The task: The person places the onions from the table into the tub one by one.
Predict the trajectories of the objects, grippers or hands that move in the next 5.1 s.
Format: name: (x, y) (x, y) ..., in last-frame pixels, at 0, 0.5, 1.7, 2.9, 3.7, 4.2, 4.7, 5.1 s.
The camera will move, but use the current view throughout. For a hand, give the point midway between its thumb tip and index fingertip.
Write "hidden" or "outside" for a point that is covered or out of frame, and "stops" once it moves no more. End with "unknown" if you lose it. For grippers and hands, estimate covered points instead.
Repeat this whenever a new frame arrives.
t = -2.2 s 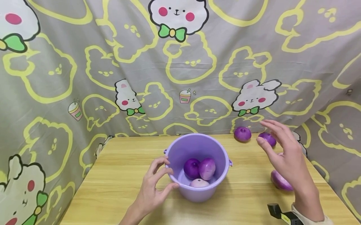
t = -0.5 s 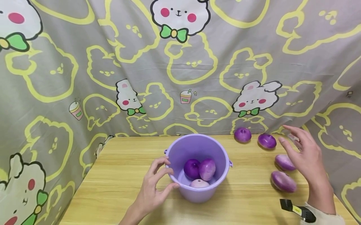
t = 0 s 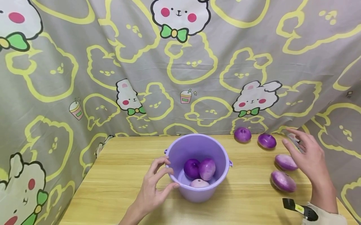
right hand: (288, 136) (288, 139) (280, 149) (275, 169) (275, 177) stops

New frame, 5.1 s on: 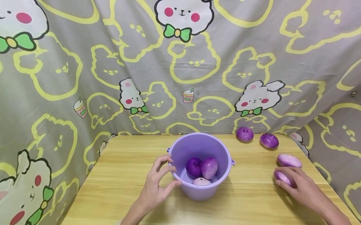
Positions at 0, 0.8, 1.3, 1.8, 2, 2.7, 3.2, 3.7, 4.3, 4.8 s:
purple onion: (285, 179) (287, 169) (286, 161) (288, 153) (289, 149) (285, 140) (285, 136) (286, 133) stops
right hand: (278, 176) (281, 166) (280, 158) (283, 149) (283, 146) (280, 138) (280, 133) stops

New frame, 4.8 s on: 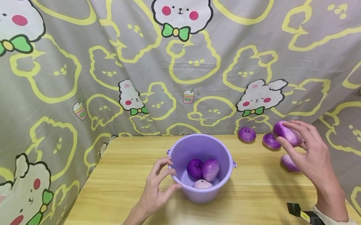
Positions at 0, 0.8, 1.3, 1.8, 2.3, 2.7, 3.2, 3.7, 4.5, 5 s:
purple onion: (287, 134) (280, 135) (271, 136) (267, 137) (262, 138) (258, 139) (252, 141) (247, 143) (241, 146) (235, 149)
right hand: (283, 133) (276, 135) (267, 138) (264, 139) (258, 141) (253, 143) (247, 146) (242, 148) (235, 152) (230, 156)

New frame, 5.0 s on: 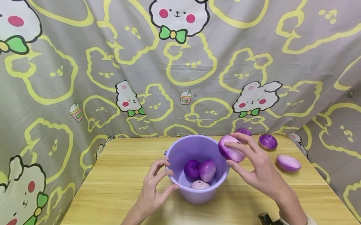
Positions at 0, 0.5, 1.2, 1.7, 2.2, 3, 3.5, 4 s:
purple onion: (232, 149) (228, 151) (222, 155) (218, 157) (217, 159) (213, 162) (184, 178) (184, 178)
right hand: (227, 156) (223, 158) (216, 162) (214, 165) (212, 167) (208, 170) stops

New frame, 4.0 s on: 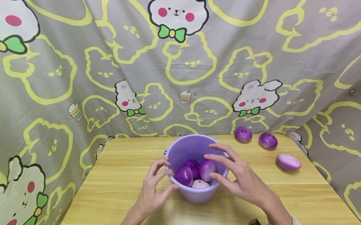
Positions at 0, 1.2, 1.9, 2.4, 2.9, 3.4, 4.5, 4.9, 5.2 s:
right hand: (208, 168) (233, 149) (244, 145) (254, 141) (266, 138) (272, 136) (280, 137) (281, 138) (282, 139)

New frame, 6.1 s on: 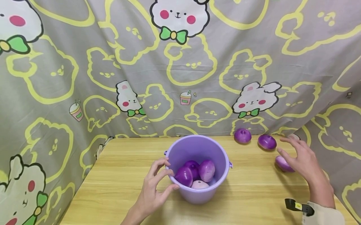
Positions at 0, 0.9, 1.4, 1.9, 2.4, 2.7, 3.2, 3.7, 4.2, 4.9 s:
purple onion: (286, 164) (286, 164) (286, 164) (285, 163) (285, 162) (285, 160) (284, 155) (282, 151) (283, 148) (283, 146)
right hand: (283, 145) (282, 153) (282, 156) (281, 158) (281, 157) (281, 156) (280, 152) (278, 147) (279, 145) (281, 143)

